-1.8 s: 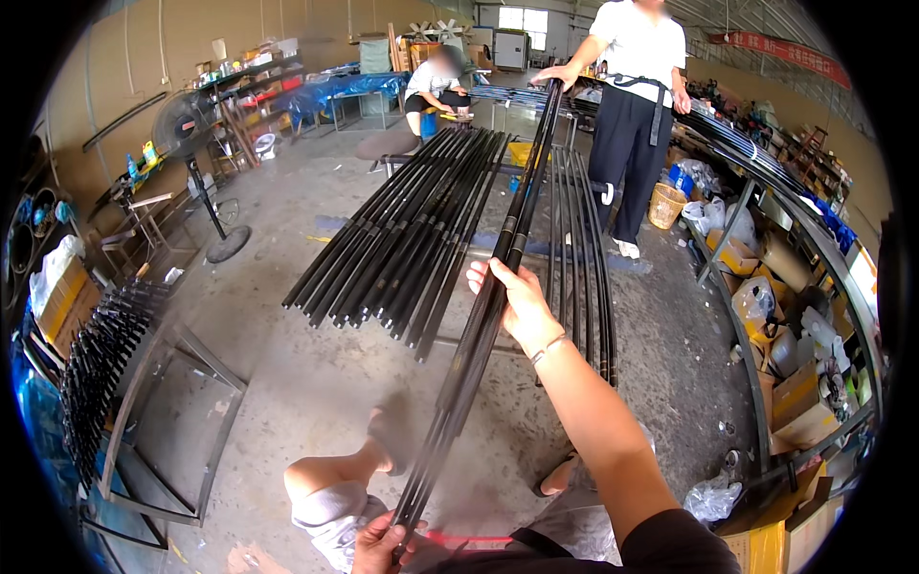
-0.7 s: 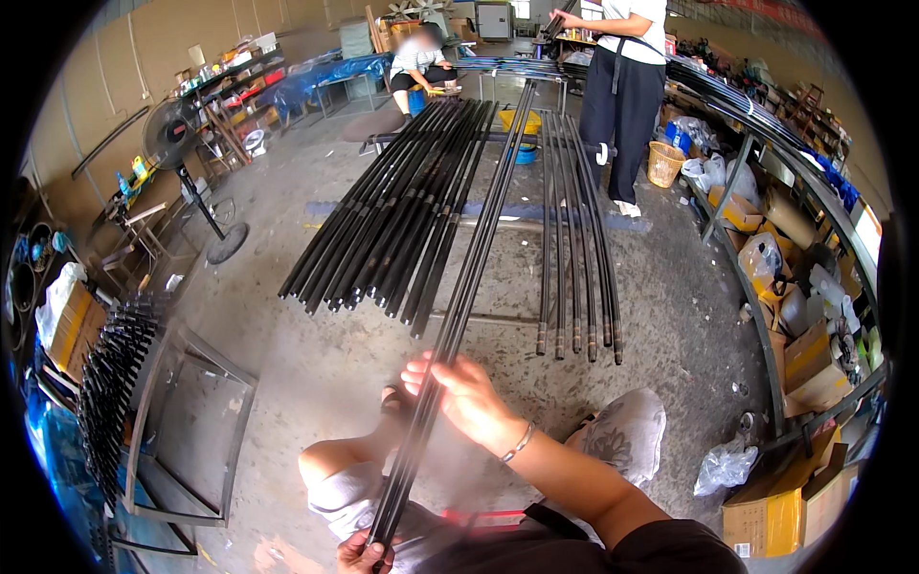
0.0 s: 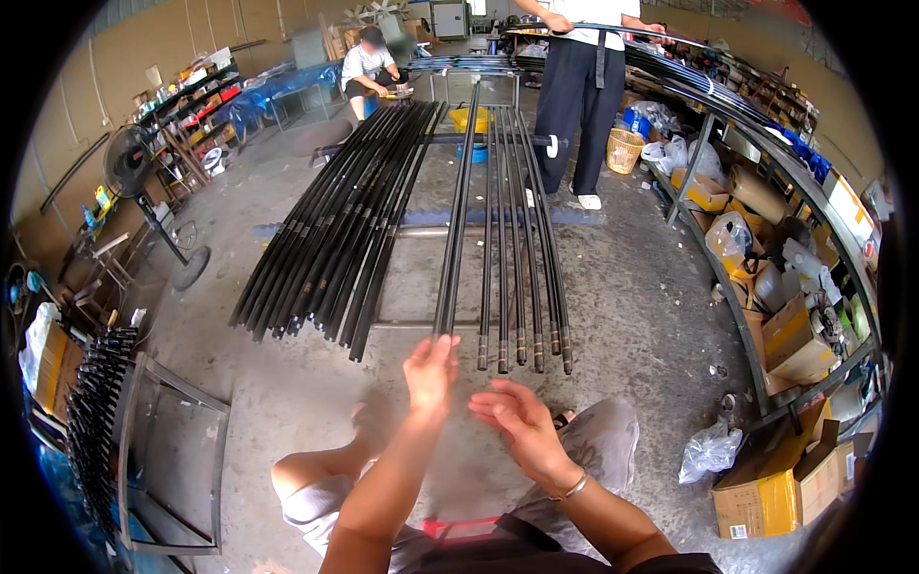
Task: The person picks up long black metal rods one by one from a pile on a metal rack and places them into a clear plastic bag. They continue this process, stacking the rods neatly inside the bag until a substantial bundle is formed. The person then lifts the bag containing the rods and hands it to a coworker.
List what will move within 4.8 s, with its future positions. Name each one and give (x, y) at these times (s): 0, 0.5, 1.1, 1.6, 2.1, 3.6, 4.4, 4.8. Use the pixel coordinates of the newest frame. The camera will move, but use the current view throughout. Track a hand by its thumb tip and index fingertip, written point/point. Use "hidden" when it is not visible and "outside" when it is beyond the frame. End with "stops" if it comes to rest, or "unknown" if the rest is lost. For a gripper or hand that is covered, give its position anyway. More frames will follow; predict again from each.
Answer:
bunch of long black rods: (458, 222) (473, 251) (480, 223) stops
bunch of long black rods: (393, 222) (393, 222) (388, 229) (392, 242) (427, 271) (394, 275) (362, 316) (394, 300)
left hand: (447, 338)/(447, 339) (457, 331)/(462, 335) (373, 352)/(379, 344) (372, 405)/(386, 399) (402, 416)/(415, 416) (367, 549)/(373, 545) (351, 568)/(351, 568) (375, 497)/(377, 482)
right hand: (500, 405)/(494, 383) (484, 395)/(476, 379) (402, 238)/(407, 252) (399, 252)/(403, 255) (385, 329)/(396, 302) (436, 223)/(427, 231) (383, 349)/(373, 351) (416, 328)/(409, 330)

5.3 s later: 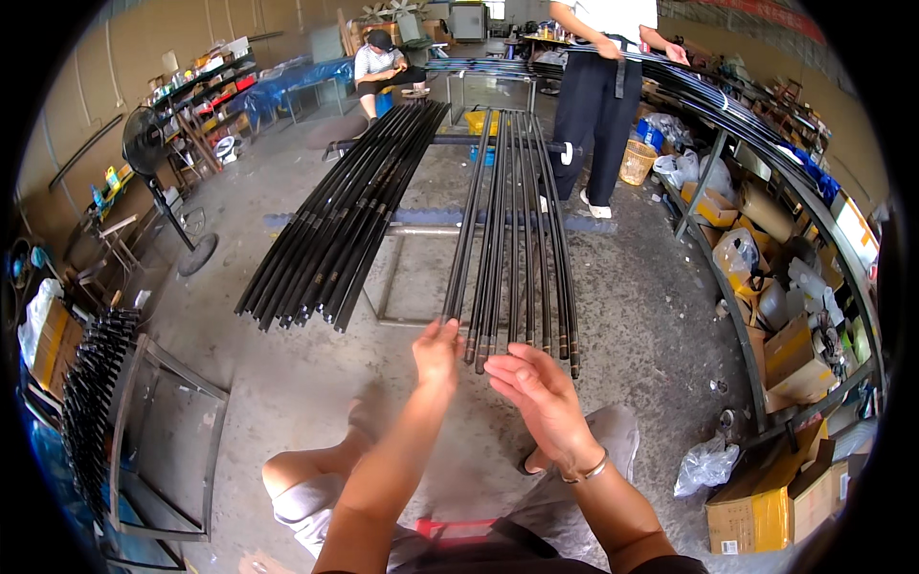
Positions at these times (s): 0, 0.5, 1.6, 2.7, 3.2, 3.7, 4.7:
bunch of long black rods: (468, 222) (441, 221) stops
bunch of long black rods: (388, 208) (380, 216) (403, 240) (418, 223) (431, 273) (440, 294) (391, 335)
left hand: (454, 320)/(452, 317) (327, 310)/(341, 311) (379, 385)/(381, 372) (388, 478)/(398, 474) (350, 523)/(351, 514) (357, 513)/(351, 496) (358, 508)/(352, 488)
right hand: (523, 371)/(513, 349) (512, 363)/(501, 351) (416, 288)/(417, 294) (396, 244)/(388, 233) (429, 268)/(426, 271) (457, 264)/(444, 270) (394, 344)/(382, 345)

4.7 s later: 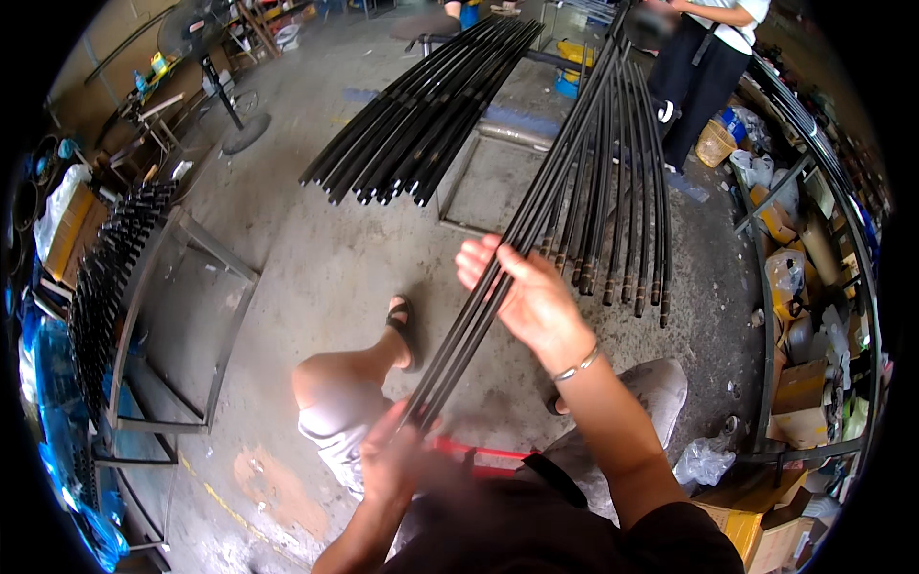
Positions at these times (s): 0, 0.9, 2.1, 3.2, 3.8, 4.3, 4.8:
bunch of long black rods: (524, 230) (560, 151) (579, 145) (579, 145) (579, 145) hidden hidden
bunch of long black rods: hidden (498, 102) (473, 106) (519, 108) (504, 177) (525, 172) (560, 119)
left hand: (411, 426)/(406, 400) (474, 295)/(465, 277) (403, 180)/(402, 196) (477, 182)/(472, 182) (421, 357)/(421, 336) (431, 357)/(456, 348) (421, 401)/(427, 386)
right hand: (505, 244)/(488, 241) (540, 288)/(522, 276) (616, 327)/(603, 320) (621, 337)/(610, 332) (484, 242)/(481, 238) (480, 266)/(482, 249) (557, 113)/(539, 109)

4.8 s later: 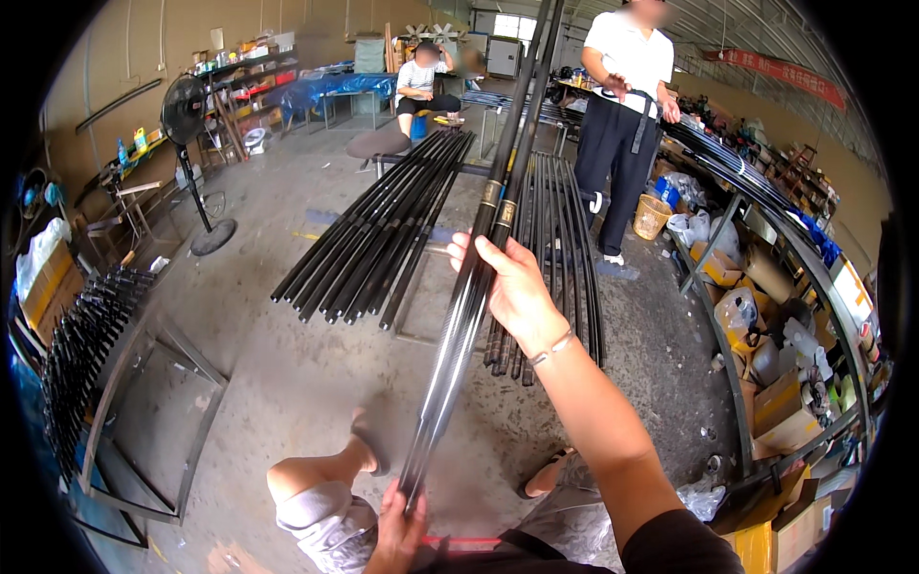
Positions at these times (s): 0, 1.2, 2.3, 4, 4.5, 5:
bunch of long black rods: (485, 244) (487, 303) (491, 246) (497, 257) hidden hidden
bunch of long black rods: hidden hidden hidden (464, 240) (470, 295) (478, 289)
left hand: (393, 493)/(398, 480) (381, 538)/(372, 517) (450, 338)/(441, 332) (418, 333)/(421, 329) (395, 471)/(400, 451) (397, 472)/(410, 453)
right hand: (484, 238)/(470, 236) (467, 326)/(462, 323) (532, 414)/(520, 402) (517, 413)/(507, 407) (441, 330)/(435, 329) (446, 332)/(439, 314)

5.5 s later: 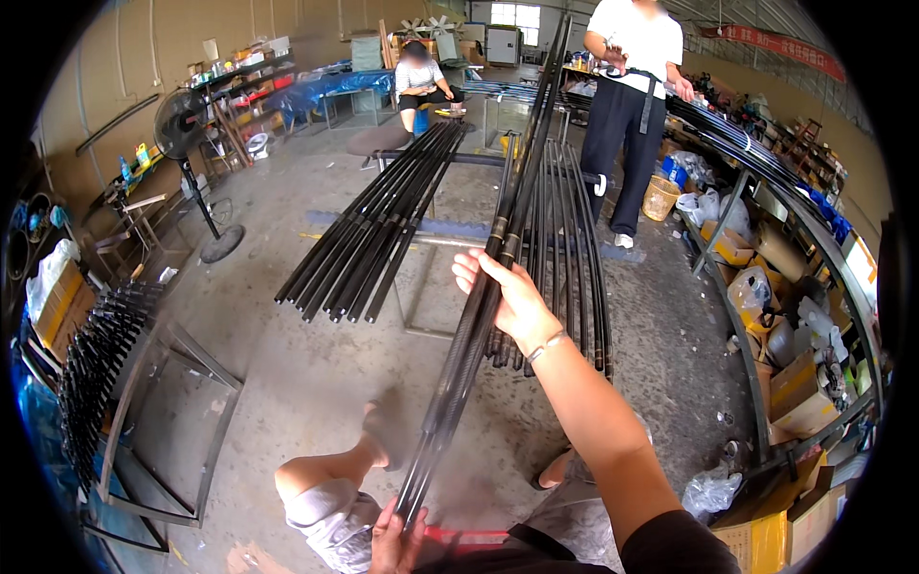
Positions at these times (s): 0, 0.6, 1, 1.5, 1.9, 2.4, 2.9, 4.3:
bunch of long black rods: (497, 258) (503, 278) (484, 286) (460, 314) (459, 266) (496, 227) (486, 243) (486, 243)
left hand: (395, 515)/(402, 499) (386, 530)/(386, 508) (401, 528)/(399, 512) (354, 566)/(361, 560) (398, 432)/(395, 416) (476, 306)/(462, 297) (473, 319)/(446, 302) (413, 294)/(406, 291)
right hand: (484, 254)/(472, 252) (507, 253)/(488, 259) (474, 301)/(463, 300) (442, 354)/(433, 349) (466, 355)/(457, 346) (559, 384)/(547, 374) (563, 392)/(552, 385) (532, 392)/(522, 389)

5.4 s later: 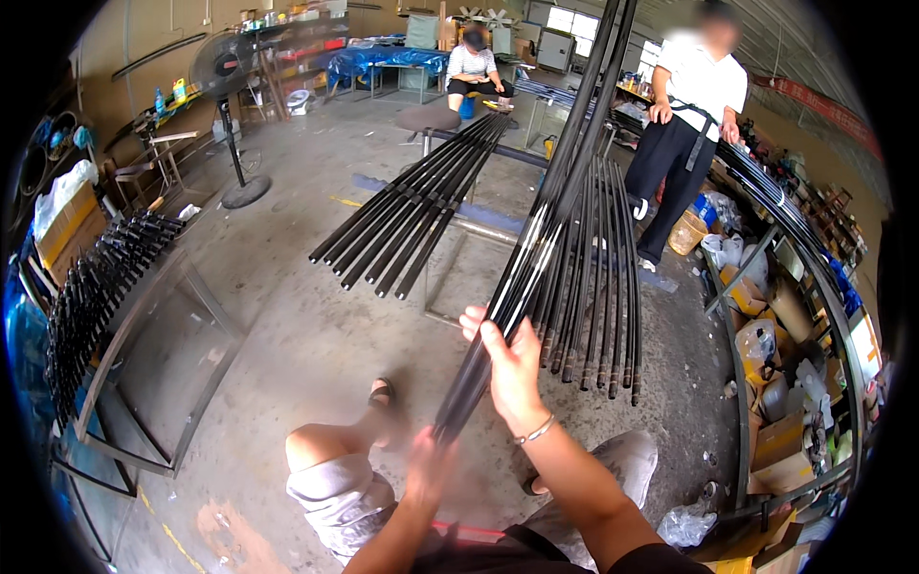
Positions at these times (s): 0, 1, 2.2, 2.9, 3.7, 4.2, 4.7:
bunch of long black rods: (531, 258) (572, 278) (526, 297) (552, 231) (543, 246) stops
bunch of long black rods: (442, 208) (442, 208) (442, 208) (442, 208) (442, 208) (464, 205) (474, 208)
left hand: (432, 440)/(430, 427) (422, 489)/(409, 462) (388, 511)/(387, 485) (500, 304)/(493, 293) (488, 306)/(467, 297) (404, 267)/(413, 276) (443, 272)/(441, 274)
right hand: (488, 324)/(487, 311) (526, 286)/(520, 291) (472, 344)/(465, 343) (557, 388)/(546, 376) (566, 399)/(555, 395) (556, 402)/(546, 399) (562, 408)/(553, 405)

